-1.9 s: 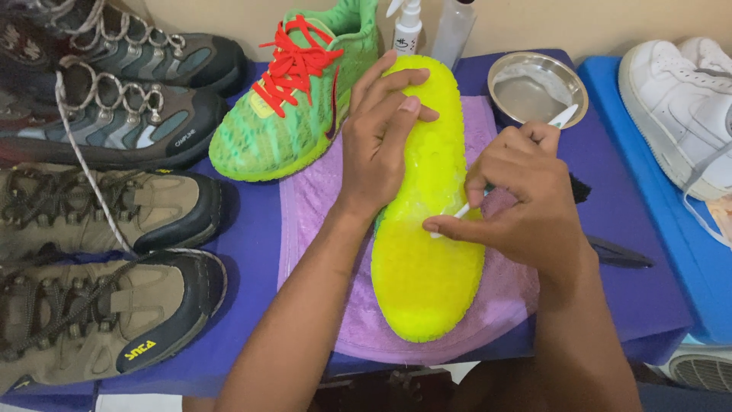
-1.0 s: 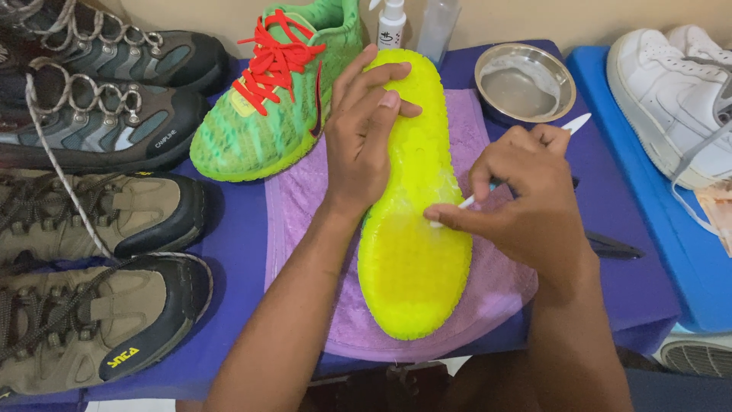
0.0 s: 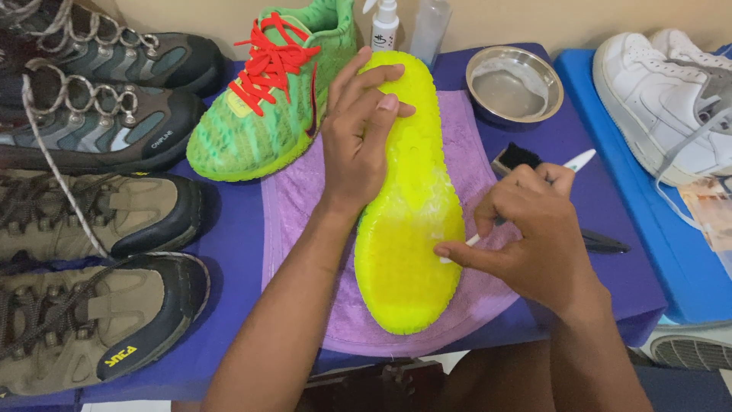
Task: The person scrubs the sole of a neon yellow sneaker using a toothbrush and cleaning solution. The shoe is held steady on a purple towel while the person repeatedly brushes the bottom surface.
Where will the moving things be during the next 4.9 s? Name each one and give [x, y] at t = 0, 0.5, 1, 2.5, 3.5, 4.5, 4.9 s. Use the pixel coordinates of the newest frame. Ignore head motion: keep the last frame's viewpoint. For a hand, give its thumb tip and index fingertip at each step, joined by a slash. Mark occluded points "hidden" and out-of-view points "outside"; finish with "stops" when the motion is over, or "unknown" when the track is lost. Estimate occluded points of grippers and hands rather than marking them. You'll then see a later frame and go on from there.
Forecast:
white and blue toothbrush: [517, 206] [520, 143] [490, 148] [494, 122] [483, 119] [487, 139] [487, 152]
right hand: [439, 251]/[487, 237] [441, 151]/[505, 141] [408, 199]/[457, 179] [427, 140]/[482, 124] [415, 144]/[445, 136] [417, 160]/[442, 158] [417, 179]/[437, 177]

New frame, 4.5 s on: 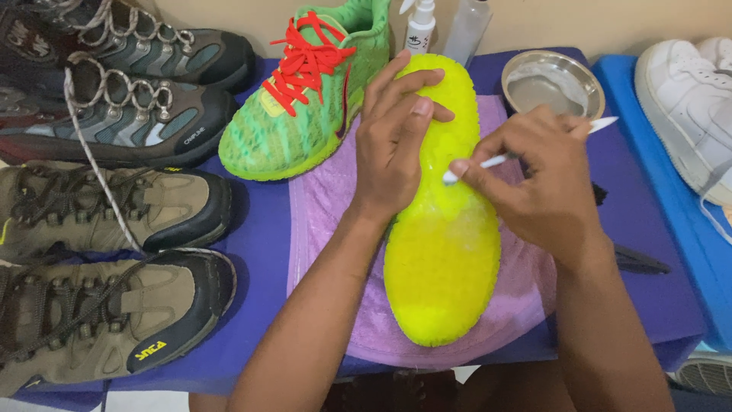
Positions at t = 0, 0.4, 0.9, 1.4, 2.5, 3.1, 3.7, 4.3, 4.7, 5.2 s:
green sneaker with neon yellow sole: [441, 200] [442, 199] [443, 199] [441, 199] [439, 199] [438, 199] [439, 200] [441, 198] [441, 200] [436, 216]
white and blue toothbrush: [528, 150] [526, 164] [536, 147] [514, 135] [506, 162] [508, 172] [530, 168] [533, 164] [528, 166] [541, 165]
left hand: [418, 104]/[449, 118] [419, 104]/[449, 119] [417, 105]/[449, 118] [397, 97]/[448, 116] [398, 99]/[446, 117] [402, 98]/[447, 118] [400, 98]/[446, 117] [423, 103]/[422, 72] [425, 108]/[407, 63] [419, 103]/[417, 70]
right hand: [451, 168]/[478, 167] [450, 188]/[471, 186] [459, 148]/[481, 153] [434, 181]/[464, 164] [425, 231]/[453, 209] [426, 231]/[456, 214] [451, 210]/[480, 197] [503, 152]/[509, 160] [492, 157]/[497, 159] [514, 151]/[514, 160]

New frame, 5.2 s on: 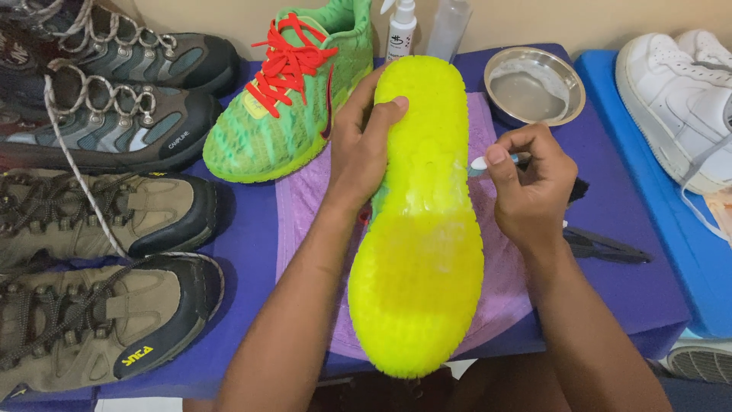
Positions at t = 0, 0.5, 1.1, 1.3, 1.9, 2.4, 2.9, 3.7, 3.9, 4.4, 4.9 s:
white and blue toothbrush: [520, 159] [514, 162] [506, 175] [506, 161] [523, 124] [527, 121] [532, 126] [519, 155] [538, 123] [526, 136] [511, 157]
left hand: [398, 102]/[397, 69] [414, 118]/[413, 74] [411, 121]/[431, 78] [408, 121]/[440, 93] stops
right hand: [494, 146]/[495, 155] [475, 161]/[486, 163] [470, 156]/[478, 177] [465, 159]/[488, 162] [448, 179]/[498, 137] [443, 187]/[501, 136] [451, 187]/[514, 141] [451, 220]/[496, 177] [452, 169]/[517, 134] [438, 188]/[495, 155] [435, 215]/[482, 181]

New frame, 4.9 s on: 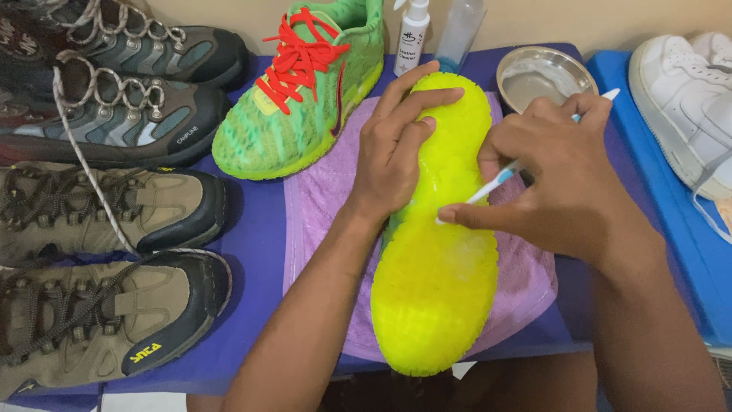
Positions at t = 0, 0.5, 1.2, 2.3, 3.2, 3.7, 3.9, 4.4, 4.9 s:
white and blue toothbrush: [526, 159] [541, 122] [534, 132] [560, 180] [540, 258] [546, 277] [569, 251] [552, 181] [547, 176]
left hand: [422, 121]/[457, 95] [422, 122]/[458, 94] [421, 122]/[457, 95] [419, 122]/[456, 94] [418, 120]/[456, 93] [417, 122]/[455, 93] [416, 121]/[455, 95] [422, 119]/[431, 70] [435, 119]/[429, 64]
right hand: [446, 217]/[495, 183] [448, 153]/[510, 133] [438, 172]/[491, 146] [469, 222]/[519, 198] [467, 330]/[509, 290] [473, 347]/[514, 305] [491, 296]/[540, 267] [499, 191]/[532, 182] [552, 178]/[530, 176]

